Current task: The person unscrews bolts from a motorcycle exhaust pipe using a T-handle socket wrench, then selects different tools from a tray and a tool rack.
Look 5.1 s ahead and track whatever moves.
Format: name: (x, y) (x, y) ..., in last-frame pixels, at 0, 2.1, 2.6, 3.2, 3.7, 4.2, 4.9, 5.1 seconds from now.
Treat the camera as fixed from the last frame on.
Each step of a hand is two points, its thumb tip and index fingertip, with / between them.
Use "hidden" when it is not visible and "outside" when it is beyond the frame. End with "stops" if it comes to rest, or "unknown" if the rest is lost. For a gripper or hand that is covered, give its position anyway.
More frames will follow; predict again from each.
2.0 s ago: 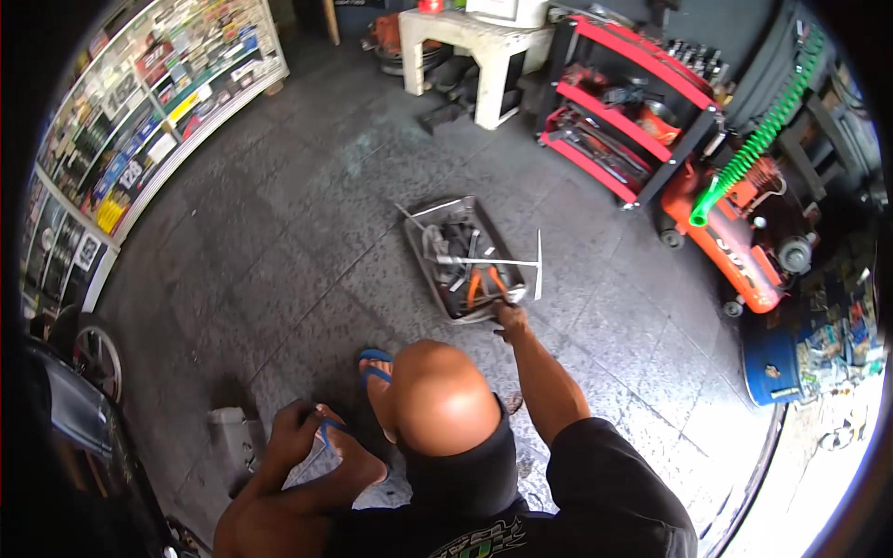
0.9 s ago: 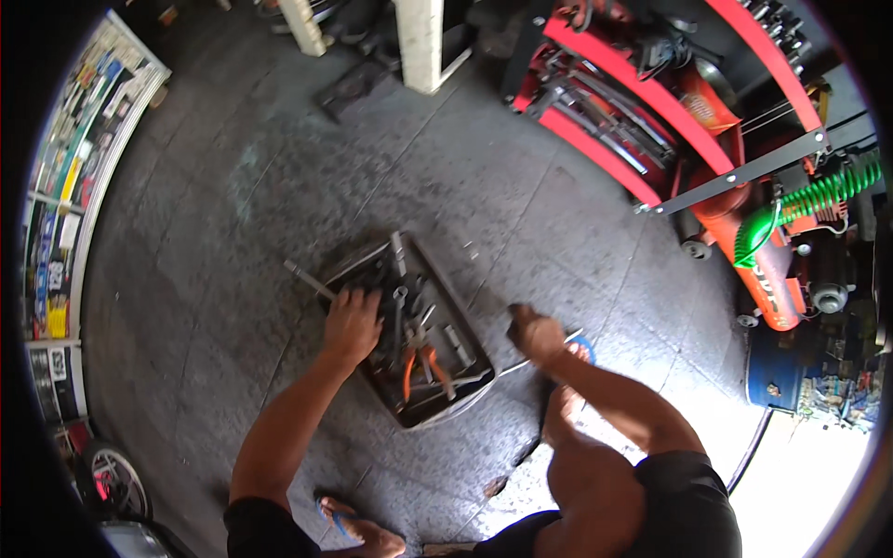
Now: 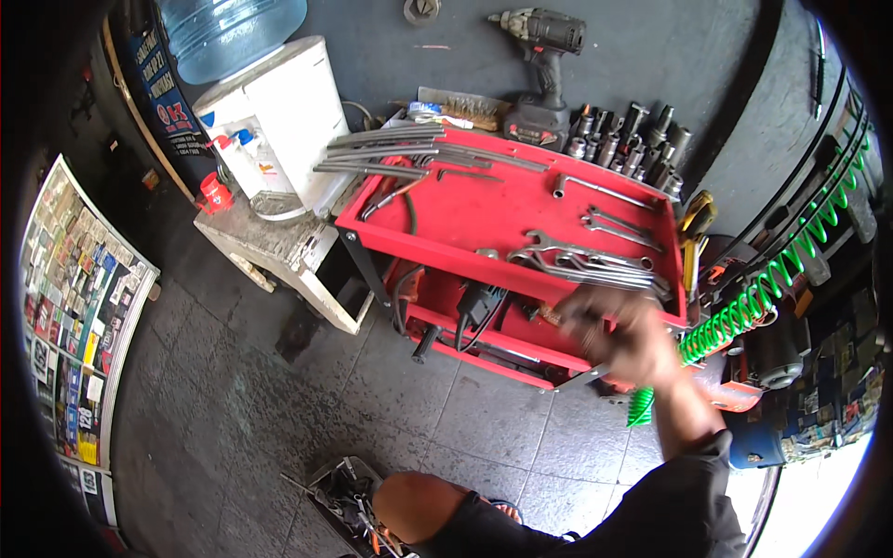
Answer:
T-handle socket wrench: outside outside outside outside outside outside (425, 453) (452, 427)
dirty grey rag: hidden (356, 482) (301, 496) outside outside stops
pair of long ring spanners: hidden hidden hidden (472, 479) (448, 449) (425, 427) (315, 555) (299, 551)
left hand: (350, 553)/(352, 549) (337, 497)/(332, 486) (293, 532)/(278, 524) outside outside outside outside outside
right hand: (566, 329)/(555, 315) (509, 443)/(488, 416) (453, 493)/(457, 481) (465, 498)/(476, 500) (433, 458)/(440, 460) (410, 437)/(413, 427) (422, 465)/(428, 456) (458, 454)/(468, 442)

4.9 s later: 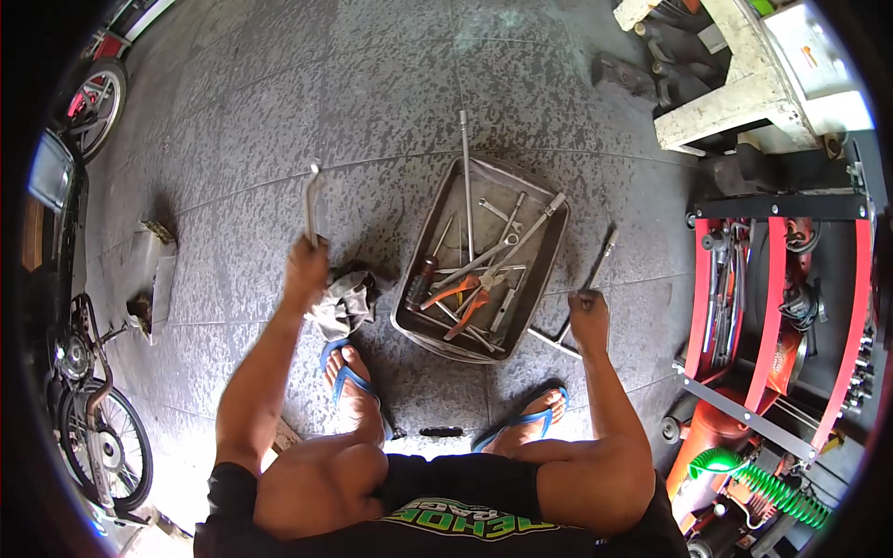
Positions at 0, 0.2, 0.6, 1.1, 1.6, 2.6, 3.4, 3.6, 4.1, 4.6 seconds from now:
T-handle socket wrench: (589, 286) (598, 291) (608, 291) (581, 276) (560, 265) (512, 249) (499, 261) (530, 251) (503, 253) (488, 260)
long T-handle socket wrench: (467, 188) (467, 188) (467, 188) (467, 188) (467, 188) (467, 188) (467, 188) (509, 253) (493, 251) (488, 248)
thick T-handle socket wrench: (527, 234) (527, 234) (527, 234) (527, 234) (527, 234) (527, 234) (527, 234) (547, 237) (540, 243) (526, 251)
pair of long ring spanners: (310, 216) (285, 192) (278, 206) stops
orange-handled pliers: (465, 296) (465, 296) (465, 296) (465, 296) hidden hidden hidden hidden (427, 345) (414, 344)
left hand: (326, 234)/(322, 244) (284, 213)/(280, 213) (376, 235)/(386, 215) (482, 213)/(480, 196) (480, 289)/(472, 269) (445, 321)/(439, 307) (457, 262)/(453, 256) (514, 294)/(511, 289) (458, 292)/(453, 291) (455, 304)/(457, 304)
right hand: (573, 290)/(581, 289) (574, 313)/(587, 315) (599, 316)/(603, 310) (563, 283)/(564, 294) (542, 276)/(545, 279) (480, 281)/(493, 282) (484, 286)/(490, 257) (527, 278)/(537, 256) (494, 289)/(507, 280) (471, 282)/(469, 286)

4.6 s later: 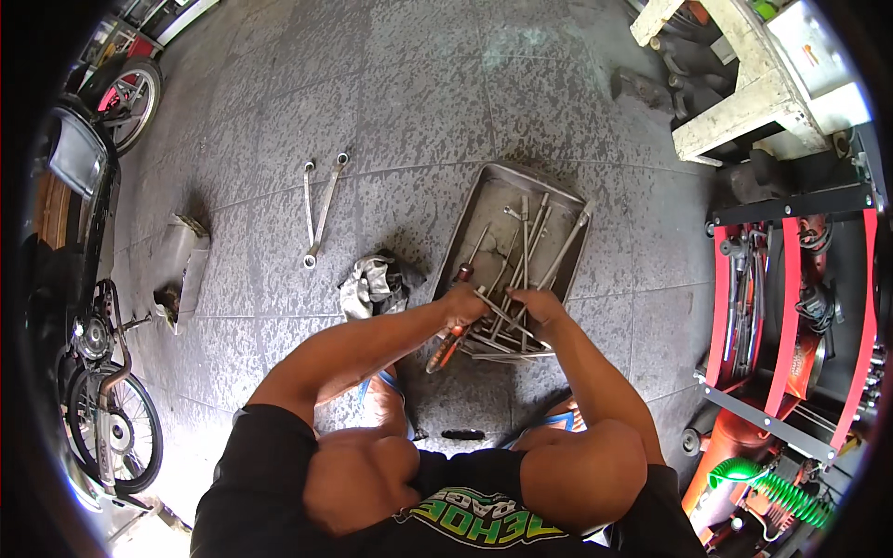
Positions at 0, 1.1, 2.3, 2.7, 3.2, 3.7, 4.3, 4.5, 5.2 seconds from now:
T-handle socket wrench: (525, 265) (813, 308) hidden (869, 181) hidden hidden hidden hidden hidden
long T-handle socket wrench: (525, 251) hidden hidden hidden hidden hidden hidden hidden (867, 178)
thick T-handle socket wrench: (561, 255) (759, 411) hidden hidden hidden hidden hidden hidden hidden
orange-handled pliers: (449, 343) (527, 253) stops
left hand: (491, 305)/(493, 306) (715, 352)/(717, 398) unknown
right hand: (508, 285)/(505, 290) (726, 485)/(704, 446) (874, 204)/(871, 219) (864, 210)/(861, 218) unknown

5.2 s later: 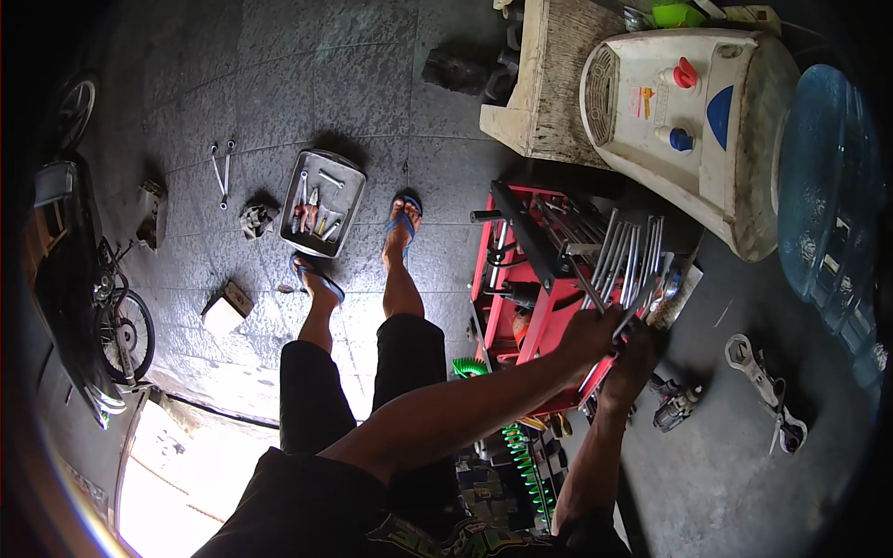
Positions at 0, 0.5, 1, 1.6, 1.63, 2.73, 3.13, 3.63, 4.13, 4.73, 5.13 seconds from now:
thick T-handle socket wrench: (593, 296) (612, 259) (620, 269) hidden hidden hidden hidden hidden hidden hidden hidden
orange-handled pliers: (311, 211) (311, 211) (311, 211) (311, 211) (273, 210) (406, 382) (577, 369) (574, 343) stops
red and black screwdriver: (297, 215) (297, 215) (297, 215) hidden hidden (381, 358) (439, 415) (523, 437) (539, 425) (513, 461) (534, 472)
thin yellow and black screwdriver: (322, 223) (322, 223) (322, 223) (322, 223) (322, 223) (376, 340) (458, 369) (495, 453) (522, 455) (534, 422) (539, 428)
left hand: (620, 300)/(621, 326) (596, 270)/(599, 278) (452, 290)/(460, 295) (325, 215)/(315, 208) (323, 212)/(312, 204) (395, 351)/(388, 338) (456, 391)/(461, 377) (507, 435)/(510, 426) (525, 423)/(526, 415) (515, 445)/(509, 438) (526, 455)/(524, 443)
right hand: (639, 326)/(629, 315) (598, 293)/(605, 281) (615, 296)/(616, 283) (356, 216)/(362, 218) (350, 210)/(358, 213) (397, 326)/(402, 320) (567, 323)/(574, 323) (481, 456)/(488, 446) (513, 453)/(517, 450) (525, 422)/(534, 414) (506, 467)/(523, 460)

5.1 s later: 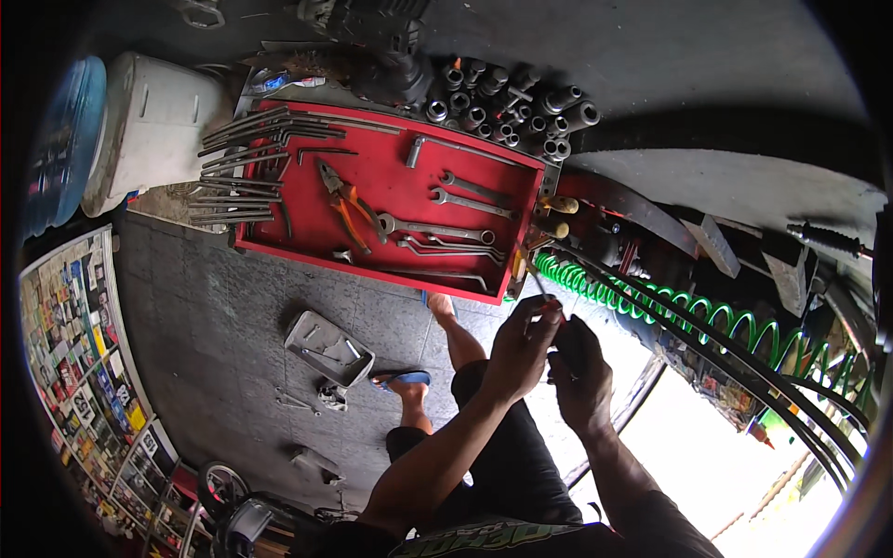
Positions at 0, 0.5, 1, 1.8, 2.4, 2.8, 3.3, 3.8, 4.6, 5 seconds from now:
red and black screwdriver: (561, 328) (578, 317) (568, 304) (531, 285) (525, 284) (518, 292) (518, 292) (518, 292) (532, 305) (530, 312)
yellow-handled screwdriver: (515, 275) (515, 299) (520, 296) (524, 291) (503, 307) (481, 252) (519, 242) (539, 246) stops
left hand: (554, 310)/(548, 297) (530, 313)/(517, 296) (536, 304)/(516, 282) (532, 303)/(514, 278) (510, 311)/(492, 295) (490, 252)/(477, 237) (527, 247)/(516, 220) (508, 257)/(505, 240) (487, 314)/(495, 292) (474, 321)/(477, 305)
right hand: (556, 354)/(576, 315) (583, 332)/(589, 304) (570, 315)/(578, 291) (536, 291)/(546, 274) (529, 288)/(542, 273) (546, 246)/(554, 229) (539, 260)/(545, 253) (535, 265)/(541, 267) (539, 314)/(550, 290) (537, 319)/(547, 296)

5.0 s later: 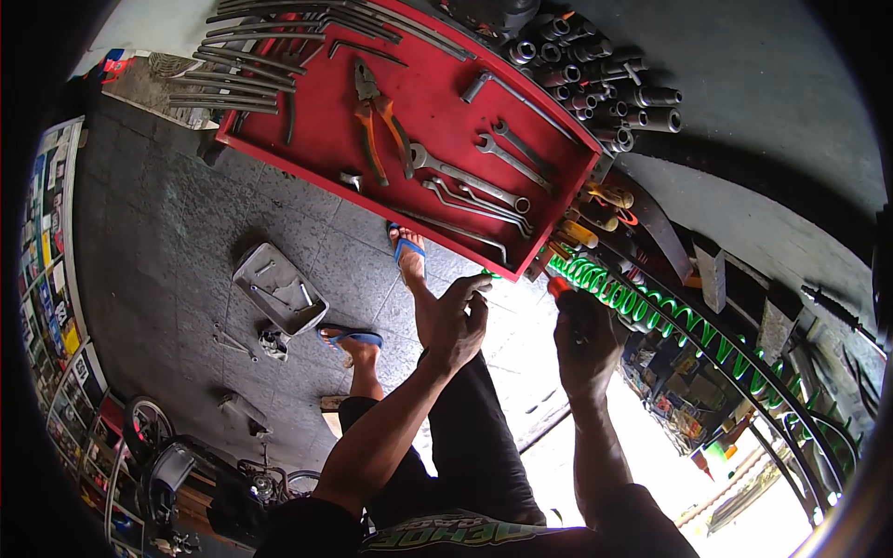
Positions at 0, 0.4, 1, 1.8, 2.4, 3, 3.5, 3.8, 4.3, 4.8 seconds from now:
red and black screwdriver: (567, 300) (553, 275) hidden hidden hidden hidden hidden hidden hidden (542, 276)
silver ring spanner: (266, 294) (266, 294) (266, 294) (259, 303) (295, 305) (273, 301) (259, 281) (270, 326) (335, 358) (343, 326)
small silver spanner: (264, 268) (264, 268) (264, 268) (264, 268) (264, 268) (264, 268) (266, 261) (286, 284) (348, 345) (356, 310)
tubular steel socket: (306, 293) (306, 293) (306, 293) (309, 301) hidden hidden (285, 273) (367, 235) (477, 185) (589, 144)
L-shaped hex key: hidden hidden hidden hidden (321, 295) (316, 302) (282, 261) (296, 202) (364, 43) (362, 52)
left hand: (477, 294)/(484, 277) (464, 297)/(469, 281) (378, 313)/(387, 321) (283, 295)/(273, 293) (313, 305)/(303, 293) (284, 287)/(276, 284) (267, 271)/(263, 271) (289, 317)/(284, 319) (358, 360)/(352, 370) (371, 334)/(365, 343)
right hand: (561, 309)/(579, 286) (545, 286)/(573, 264) (439, 339)/(445, 336) (310, 291)/(308, 290) (328, 283)/(326, 281) (314, 292)/(310, 290) (290, 278)/(295, 265) (357, 224)/(374, 210) (371, 40)/(388, 34) (586, 147)/(588, 135)

